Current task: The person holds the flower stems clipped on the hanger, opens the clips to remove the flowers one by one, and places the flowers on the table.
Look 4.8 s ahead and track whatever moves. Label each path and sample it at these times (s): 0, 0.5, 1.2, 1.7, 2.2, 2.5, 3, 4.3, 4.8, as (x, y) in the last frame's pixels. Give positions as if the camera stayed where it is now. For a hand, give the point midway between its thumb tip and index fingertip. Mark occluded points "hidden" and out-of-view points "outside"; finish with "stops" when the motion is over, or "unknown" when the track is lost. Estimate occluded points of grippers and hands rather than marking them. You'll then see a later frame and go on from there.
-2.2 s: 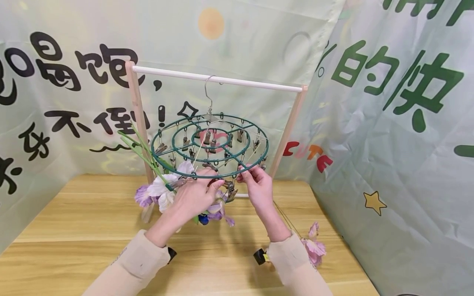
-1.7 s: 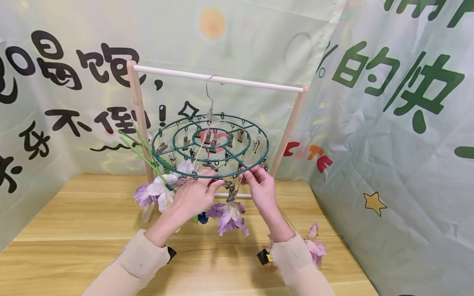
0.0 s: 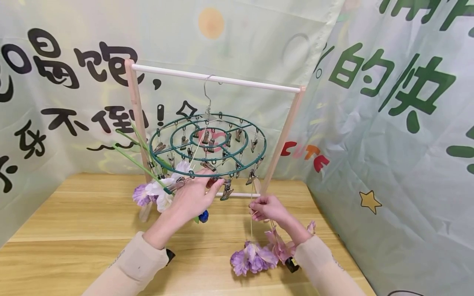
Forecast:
left hand: (226, 181) (225, 182) (225, 182) (224, 183) (222, 184) (218, 181) (209, 175) (204, 160) (209, 166)
right hand: (254, 208) (255, 213) (256, 219) (258, 218) (264, 198) (265, 192) (250, 195) (227, 168) (229, 164)

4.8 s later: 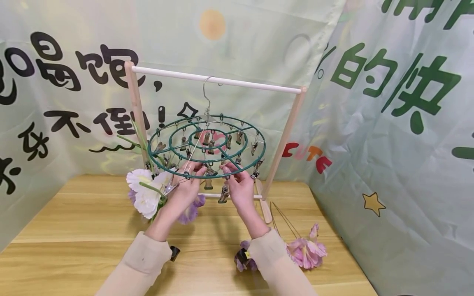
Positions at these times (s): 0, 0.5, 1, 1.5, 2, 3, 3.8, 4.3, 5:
purple iris flower: (193, 207) (192, 212) (193, 212) (194, 212) (194, 212) (201, 219) (209, 236) (217, 252) (219, 252)
right hand: (229, 166) (231, 163) (233, 162) (234, 162) (233, 162) (233, 167) (231, 177) (232, 191) (237, 202)

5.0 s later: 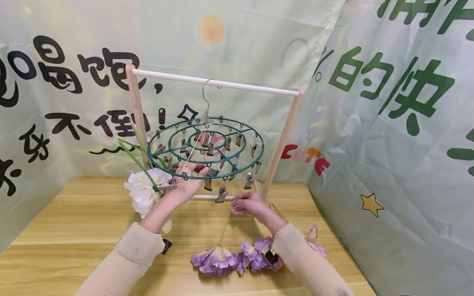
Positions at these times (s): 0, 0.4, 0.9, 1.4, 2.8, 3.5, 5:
purple iris flower: (218, 252) (216, 255) (214, 260) stops
blue tulip with green stem: (155, 187) (155, 187) (155, 187) (155, 187) (155, 187) (155, 187) (182, 191)
left hand: (211, 170) (211, 171) (211, 171) (211, 170) (206, 174) (212, 204) (180, 184)
right hand: (236, 203) (236, 211) (233, 219) (232, 221) (241, 193) (256, 195) (202, 191)

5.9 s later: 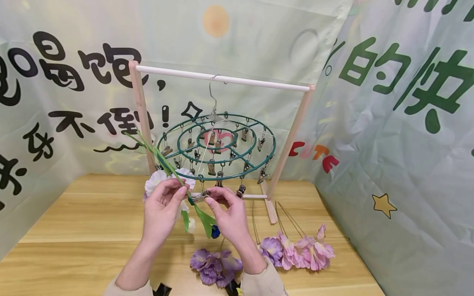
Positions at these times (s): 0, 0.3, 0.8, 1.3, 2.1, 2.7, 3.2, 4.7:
blue tulip with green stem: (188, 196) (188, 196) (188, 196) (189, 197) (186, 199) (181, 208) (168, 218) (189, 243)
left hand: (187, 188) (188, 188) (188, 188) (187, 188) (185, 186) (182, 191) (176, 204) (210, 215)
right hand: (209, 195) (209, 196) (209, 196) (211, 195) (217, 191) (219, 190) (221, 190) (231, 186)

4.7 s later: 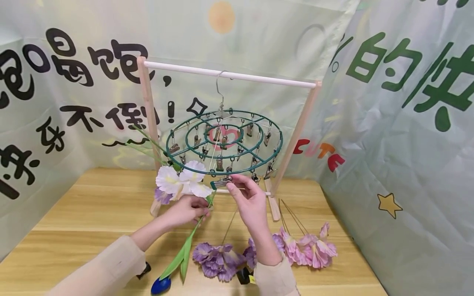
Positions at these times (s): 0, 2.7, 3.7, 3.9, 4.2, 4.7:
left hand: (212, 211) (180, 211) (162, 176) (164, 172) (172, 171) (180, 180)
right hand: (233, 181) (231, 183) (226, 185) (224, 185) (221, 184) (216, 178)

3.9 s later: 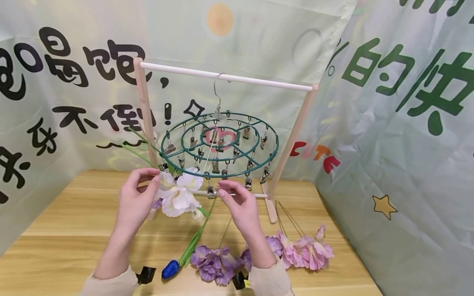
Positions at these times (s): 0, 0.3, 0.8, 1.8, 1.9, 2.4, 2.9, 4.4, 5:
left hand: (161, 174) (169, 173) (178, 183) (182, 194) (183, 196) (185, 196) (158, 175) stops
right hand: (222, 188) (219, 187) (214, 180) (199, 172) (199, 171) (201, 173) (201, 173) (178, 181) (179, 180)

